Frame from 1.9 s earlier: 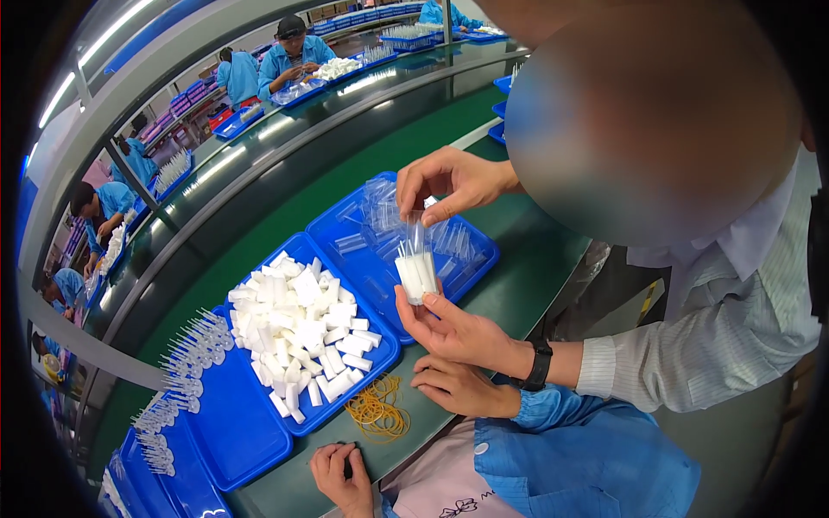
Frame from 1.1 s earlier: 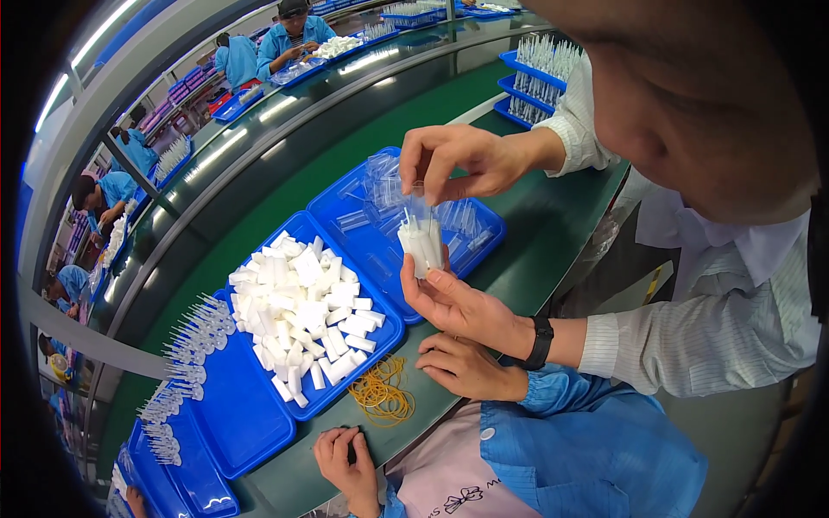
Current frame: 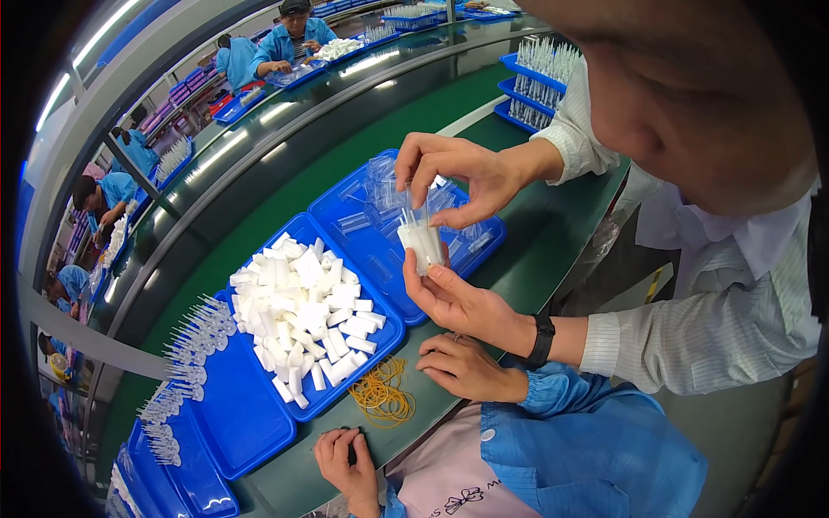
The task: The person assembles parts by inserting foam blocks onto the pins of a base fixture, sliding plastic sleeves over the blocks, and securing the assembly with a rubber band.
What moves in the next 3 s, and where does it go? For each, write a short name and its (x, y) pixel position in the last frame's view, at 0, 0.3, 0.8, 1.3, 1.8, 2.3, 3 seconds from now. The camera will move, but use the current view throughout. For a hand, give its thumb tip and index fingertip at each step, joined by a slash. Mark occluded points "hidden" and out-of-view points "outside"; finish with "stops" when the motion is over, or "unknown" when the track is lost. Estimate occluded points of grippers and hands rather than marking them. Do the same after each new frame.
pin fixture with white foam blocks and clear sleeves: (421, 242) (421, 255) (423, 259) (422, 262) (417, 263) (424, 258) (431, 247)
right hand: (430, 373)/(424, 367) (431, 373)/(425, 367) (435, 332)/(424, 321) (440, 297)/(419, 280) (428, 348)/(412, 321) (431, 374)/(425, 367) (431, 373)/(426, 367)

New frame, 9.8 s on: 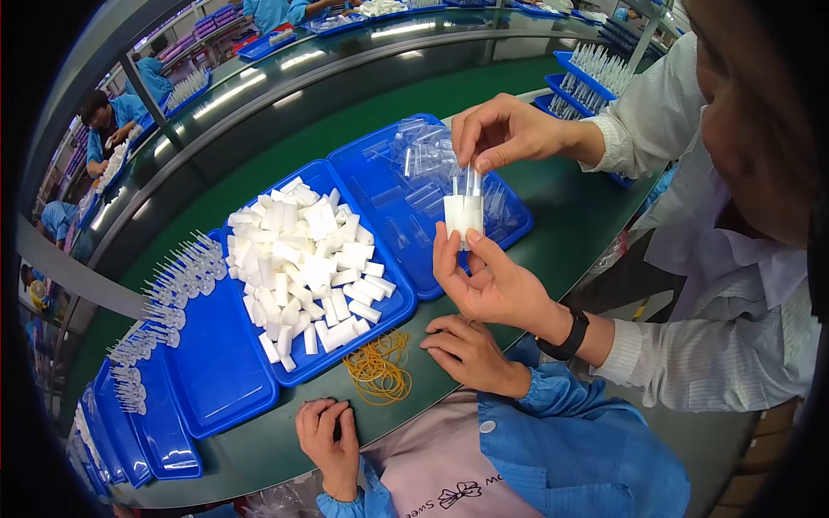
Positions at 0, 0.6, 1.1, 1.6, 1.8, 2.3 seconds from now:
pin fixture with white foam blocks and clear sleeves: (464, 215) (461, 216) (454, 217) (449, 215) stops

